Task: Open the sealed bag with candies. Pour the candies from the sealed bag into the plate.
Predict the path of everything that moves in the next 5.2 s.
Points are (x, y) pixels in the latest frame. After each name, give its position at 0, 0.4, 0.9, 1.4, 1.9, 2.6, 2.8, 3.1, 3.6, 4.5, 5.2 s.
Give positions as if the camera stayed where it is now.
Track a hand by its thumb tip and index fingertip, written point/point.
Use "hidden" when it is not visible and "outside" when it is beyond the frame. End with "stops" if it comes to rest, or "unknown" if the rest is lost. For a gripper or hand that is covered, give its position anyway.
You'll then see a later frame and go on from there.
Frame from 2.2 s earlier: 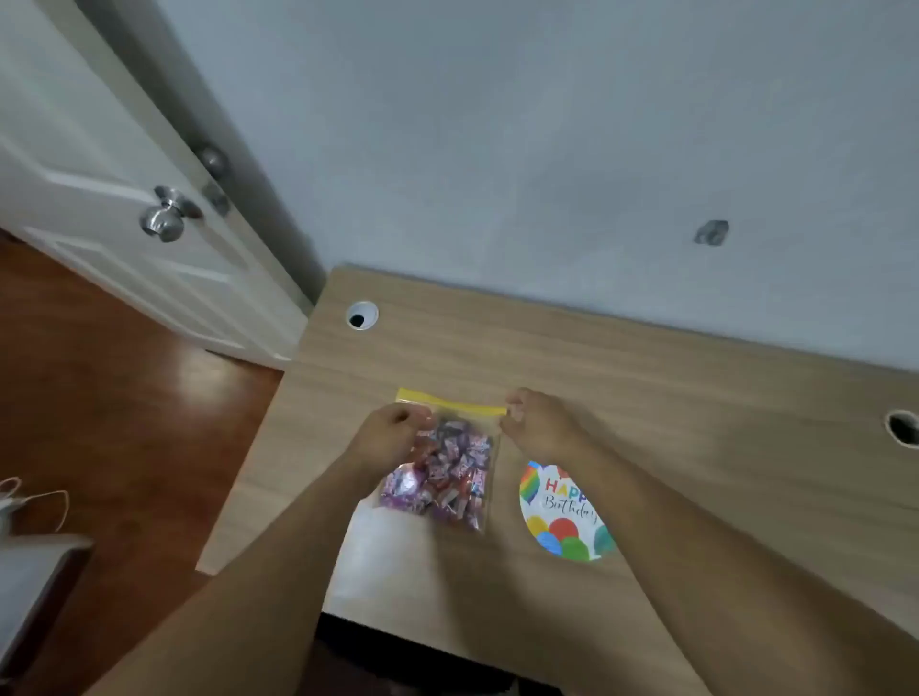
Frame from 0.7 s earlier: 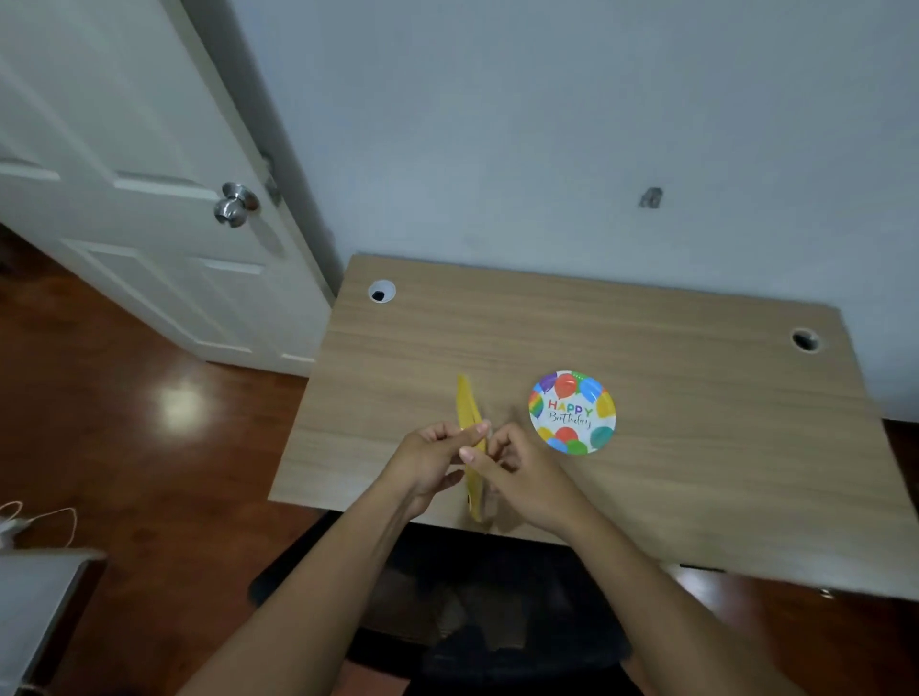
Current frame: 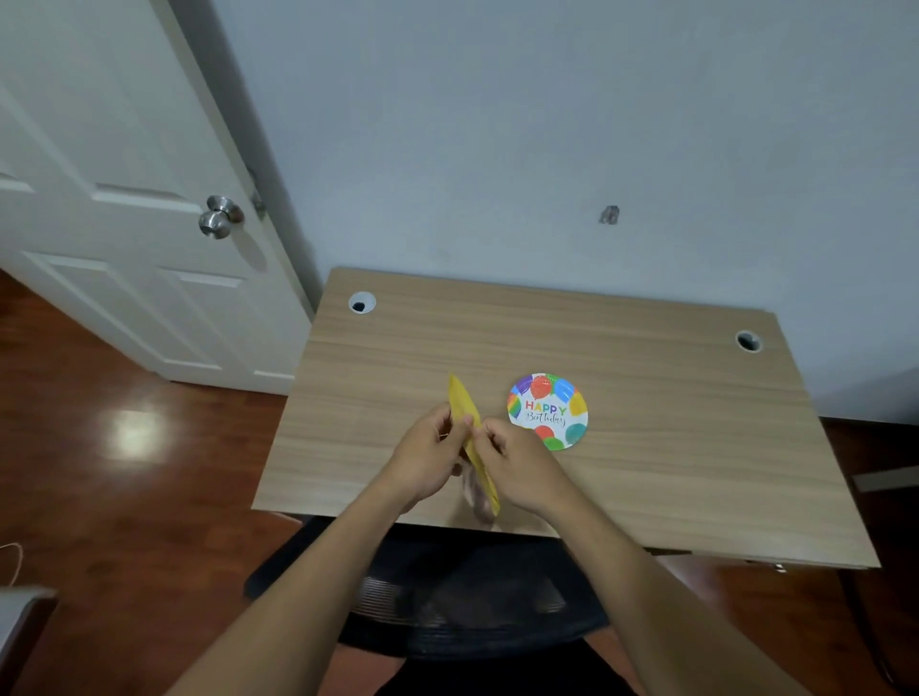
clear zip bag of candies with yellow seal: (474, 452) (465, 449) (468, 469) (493, 443) (534, 412) (569, 447) (568, 449) (563, 448) (563, 442) stops
left hand: (469, 416)/(470, 436) (459, 410)/(462, 429) (419, 432)/(408, 434) (434, 407)/(439, 434) (509, 422)/(507, 432) (554, 415)/(544, 428) (556, 422)/(543, 424) (552, 422)/(535, 421) (555, 413)/(540, 411) (556, 408)/(550, 404) (559, 411)/(554, 405)
right hand: (475, 430)/(487, 459) (481, 421)/(490, 447) (530, 430)/(551, 449) (537, 411)/(541, 429) (558, 388)/(553, 423) (592, 430)/(585, 443) (585, 437)/(580, 443) (578, 438)/(580, 445) (577, 435)/(572, 424) (580, 426)/(573, 418) (587, 434)/(583, 432)

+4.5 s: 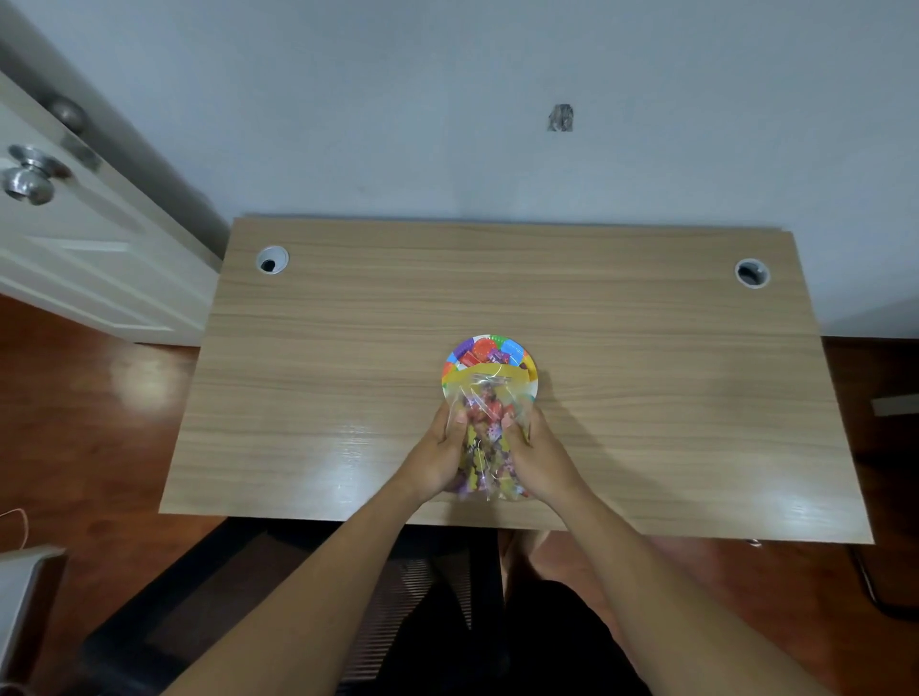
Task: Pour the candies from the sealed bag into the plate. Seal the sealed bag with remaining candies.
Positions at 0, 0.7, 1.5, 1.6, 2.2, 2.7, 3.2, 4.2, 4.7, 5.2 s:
clear zip bag of candies with yellow seal: (490, 432) (490, 440) (488, 441) (488, 442) (483, 440) (484, 451) (492, 465) (491, 431) (432, 412) (341, 441)
left hand: (471, 402)/(473, 390) (472, 409)/(476, 392) (467, 411)/(471, 401) (462, 416)/(471, 417) (459, 423)/(465, 439) (460, 432)/(463, 437) (467, 452)/(466, 444) (465, 416)/(465, 409) (363, 391)/(378, 395) (316, 415)/(332, 422)
right hand: (507, 416)/(505, 402) (514, 428)/(513, 422) (507, 428)/(511, 431) (504, 429)/(507, 428) (499, 423)/(504, 427) (503, 435)/(510, 433) (517, 452)/(529, 445) (513, 427)/(520, 412) (468, 406)/(462, 401) (330, 442)/(339, 391)

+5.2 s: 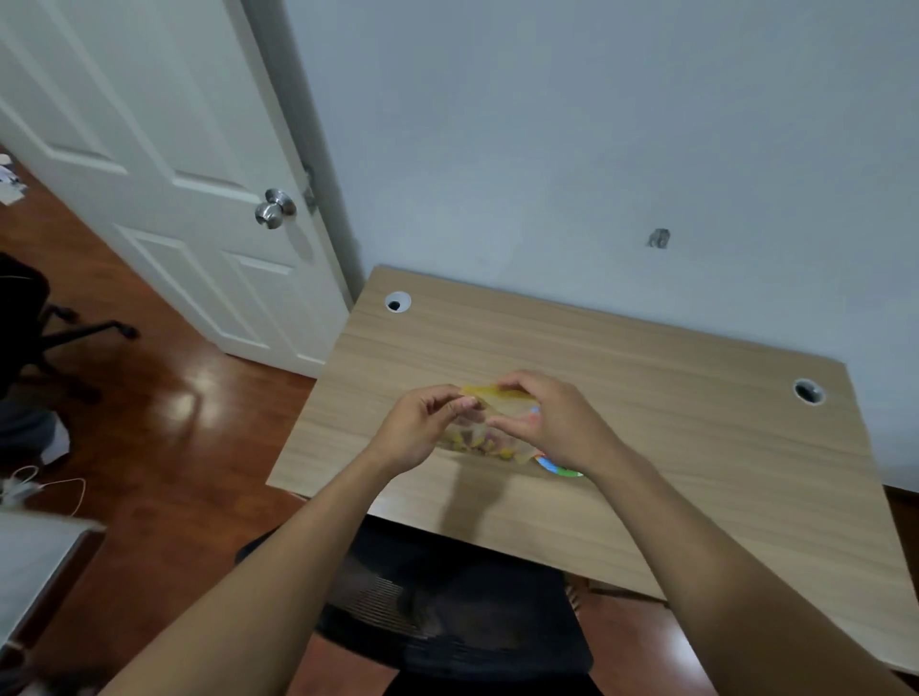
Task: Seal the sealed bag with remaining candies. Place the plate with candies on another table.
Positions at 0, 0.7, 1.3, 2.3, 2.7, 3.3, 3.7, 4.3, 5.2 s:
clear zip bag of candies with yellow seal: (485, 428) (455, 412) (464, 414) (466, 402) (464, 407) (459, 402) (460, 400) (455, 424) (462, 398)
left hand: (466, 406)/(473, 415) (442, 383)/(438, 385) (439, 374)/(437, 378) (418, 367)/(418, 374) (415, 368)/(415, 375) (406, 364)/(405, 370) (402, 361)/(399, 368) (405, 380)/(405, 384) (474, 384)/(483, 383)
right hand: (489, 420)/(494, 388) (441, 386)/(453, 384) (453, 378)/(465, 375) (497, 396)/(505, 395) (509, 404)/(516, 401) (519, 412)/(528, 410) (522, 406)/(538, 413) (507, 411)/(520, 418) (592, 407)/(590, 405)

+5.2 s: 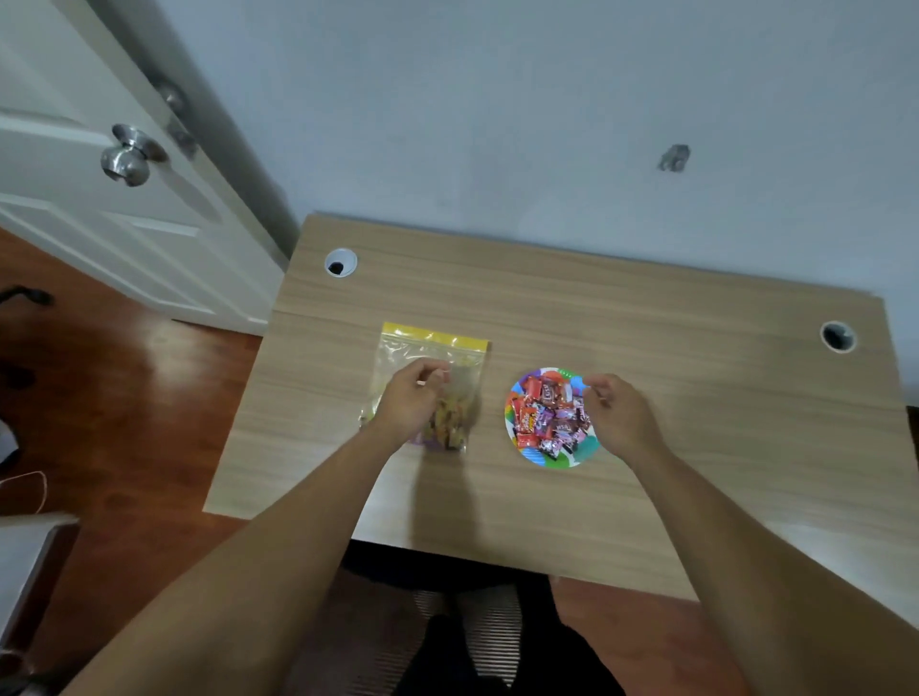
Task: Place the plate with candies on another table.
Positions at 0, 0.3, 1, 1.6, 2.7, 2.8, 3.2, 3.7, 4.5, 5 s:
colorful birthday paper plate: (554, 418) (554, 418) (556, 423) (588, 443) outside outside outside outside outside outside
left hand: (438, 378)/(450, 375) (503, 388)/(502, 388) (508, 416)/(517, 410) (536, 422)/(537, 424) outside outside outside outside outside outside
right hand: (587, 394)/(584, 388) (625, 419)/(628, 416) (602, 425)/(609, 428) (647, 454)/(650, 465) outside outside outside outside outside unknown

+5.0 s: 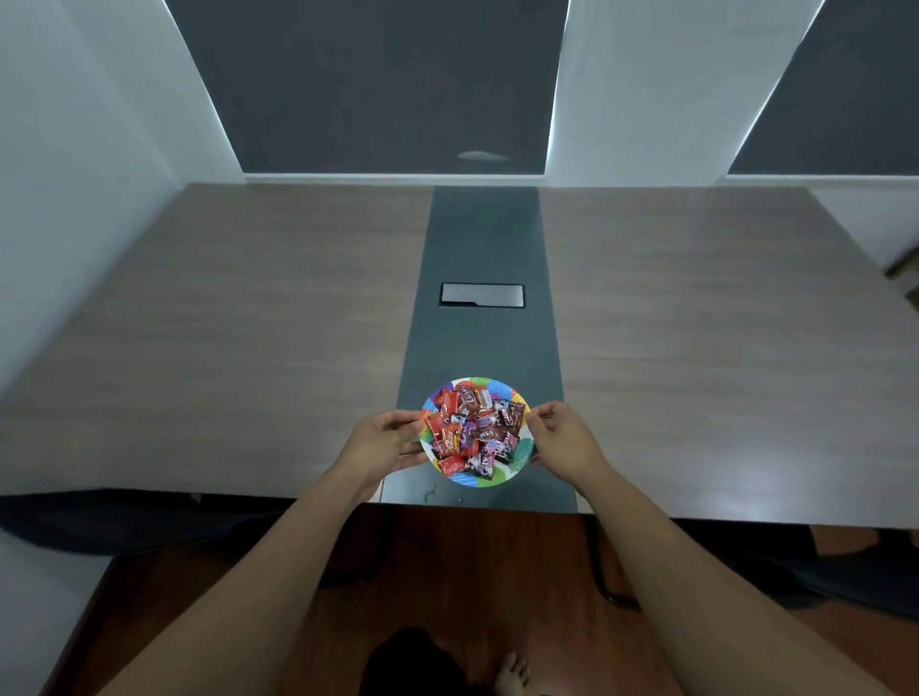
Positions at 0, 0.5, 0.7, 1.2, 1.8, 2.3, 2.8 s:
colorful birthday paper plate: (477, 432) (473, 360) (466, 340) (463, 315) (479, 303) stops
left hand: (423, 424)/(425, 421) (430, 349)/(430, 350) (425, 327)/(428, 331) (426, 303)/(428, 309) (447, 295)/(450, 297) stops
right hand: (529, 414)/(531, 423) (517, 351)/(519, 358) (507, 334)/(508, 342) (498, 309)/(501, 319) (509, 298)/(511, 304) (514, 294)/(515, 299) (515, 290)/(513, 296)

